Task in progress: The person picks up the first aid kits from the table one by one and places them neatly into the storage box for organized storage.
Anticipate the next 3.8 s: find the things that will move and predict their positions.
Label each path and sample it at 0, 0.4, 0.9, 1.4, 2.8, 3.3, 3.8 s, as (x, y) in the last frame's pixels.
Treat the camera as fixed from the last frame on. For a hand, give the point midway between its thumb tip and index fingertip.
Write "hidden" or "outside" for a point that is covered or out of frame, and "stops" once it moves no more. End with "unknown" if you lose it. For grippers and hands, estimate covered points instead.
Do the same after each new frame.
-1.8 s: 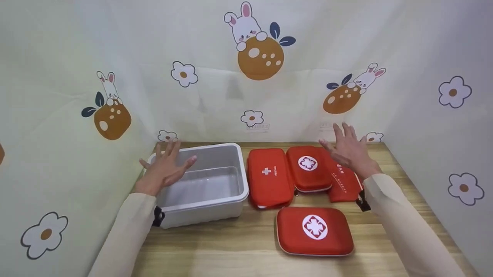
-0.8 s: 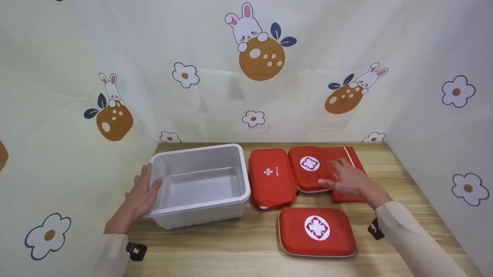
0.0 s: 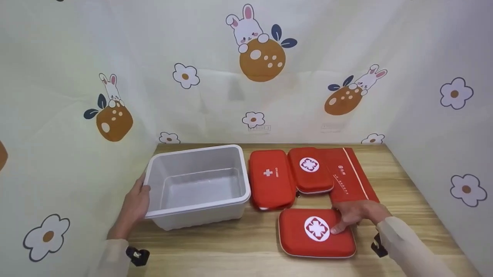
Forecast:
red hard first aid case with round white emblem: (317, 232) (315, 231) (314, 223) (312, 224) (264, 179) (231, 169) (209, 174)
right hand: (330, 224) (327, 218) (325, 206) (325, 204) (284, 163) (253, 156) (229, 161)

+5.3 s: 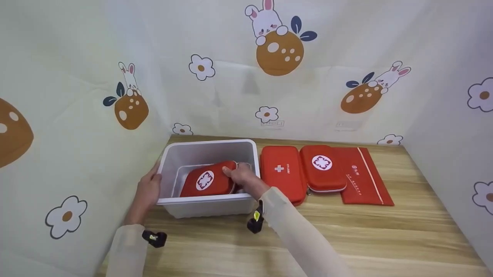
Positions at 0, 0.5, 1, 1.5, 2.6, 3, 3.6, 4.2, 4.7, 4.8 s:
right hand: (222, 173) (225, 185) (228, 183) (227, 168) (290, 183) (298, 195) (293, 199) (302, 189) (297, 183) (300, 182)

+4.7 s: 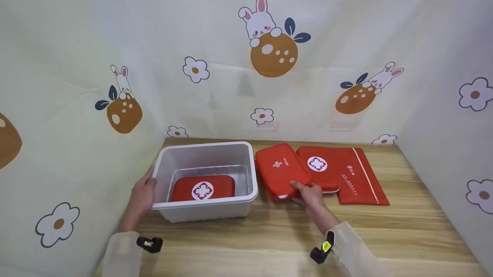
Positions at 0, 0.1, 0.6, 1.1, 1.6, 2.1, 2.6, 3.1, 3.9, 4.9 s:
red soft first aid bag with white cross: (282, 169) (282, 169) (283, 167) (284, 162) (285, 156) (279, 146) (262, 143) (243, 148) (213, 160) (201, 171)
right hand: (294, 184) (296, 183) (301, 179) (303, 173) (305, 167) (302, 159) (289, 153) (272, 150) (242, 154) (225, 155)

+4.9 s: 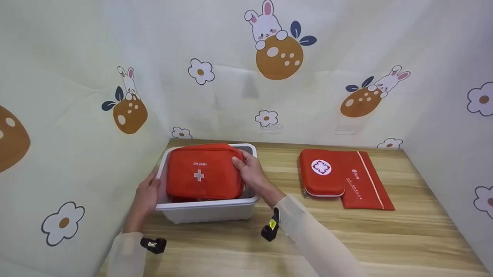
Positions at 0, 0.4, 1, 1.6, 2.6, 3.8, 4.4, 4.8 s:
red soft first aid bag with white cross: (205, 172) (205, 177) (205, 178) (206, 180) stops
right hand: (229, 157) (233, 157) (234, 160) (233, 163) (242, 162) (320, 181) (332, 185) (330, 190)

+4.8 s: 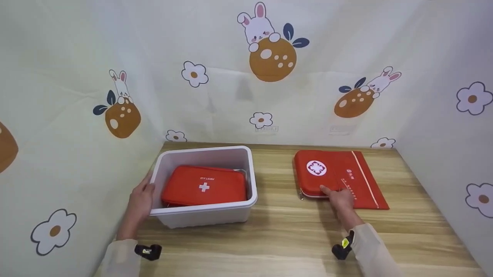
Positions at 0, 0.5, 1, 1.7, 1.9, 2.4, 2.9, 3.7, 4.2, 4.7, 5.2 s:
red hard first aid case with round white emblem: (317, 172) (317, 172) (315, 170) (313, 171) (312, 171) (305, 167) (288, 165) (261, 156) (225, 163) (205, 172) (203, 177)
right hand: (326, 191) (326, 190) (329, 184) (330, 180) (330, 180) (327, 176) (313, 173) (288, 161) (254, 157) (234, 162) (228, 164)

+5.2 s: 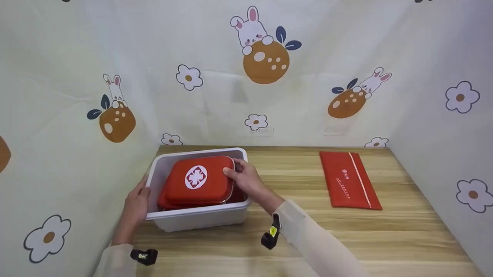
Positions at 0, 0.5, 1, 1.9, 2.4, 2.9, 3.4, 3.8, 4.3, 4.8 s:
right hand: (223, 166) (226, 174) (232, 170) (280, 180) (312, 188) (338, 194) (355, 199) (360, 202) stops

